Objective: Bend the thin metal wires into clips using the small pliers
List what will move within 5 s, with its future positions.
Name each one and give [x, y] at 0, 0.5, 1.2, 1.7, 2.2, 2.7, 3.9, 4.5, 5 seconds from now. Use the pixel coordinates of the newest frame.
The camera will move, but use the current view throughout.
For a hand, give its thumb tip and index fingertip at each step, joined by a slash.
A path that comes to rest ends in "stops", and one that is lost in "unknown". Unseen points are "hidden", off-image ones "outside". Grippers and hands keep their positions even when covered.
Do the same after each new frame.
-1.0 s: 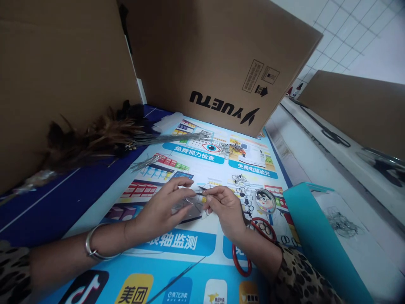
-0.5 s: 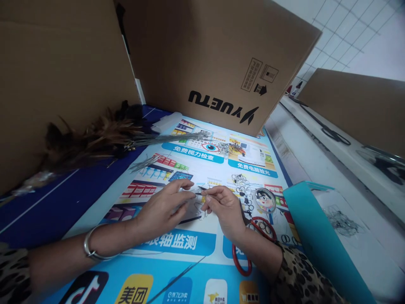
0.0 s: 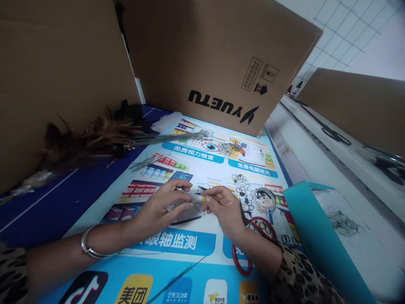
left hand: [185, 201]/[192, 202] [187, 203]/[191, 199] [187, 190]/[188, 196] [188, 187]/[189, 189] [185, 188]/[184, 186] [186, 197]/[188, 200] [186, 190]/[180, 199] [189, 194]/[181, 202] [196, 194]/[190, 198]
right hand: [205, 197]/[205, 195] [203, 199]/[204, 196] [203, 200]/[203, 197] [201, 200]/[201, 198] [202, 199]/[204, 195] [202, 199]/[202, 196] [206, 197]/[207, 190] [208, 196]/[207, 195] [214, 194]/[216, 197]

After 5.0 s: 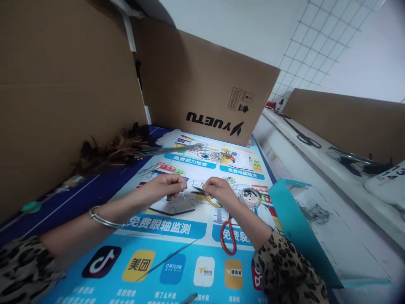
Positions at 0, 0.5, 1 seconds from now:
thin metal wire: [195, 185] [217, 153] [223, 145]
left hand: [188, 184]/[185, 189] [204, 153]/[211, 155] [210, 150]/[216, 141]
right hand: [203, 186]/[205, 190] [222, 154]/[227, 157] [230, 143]/[233, 146]

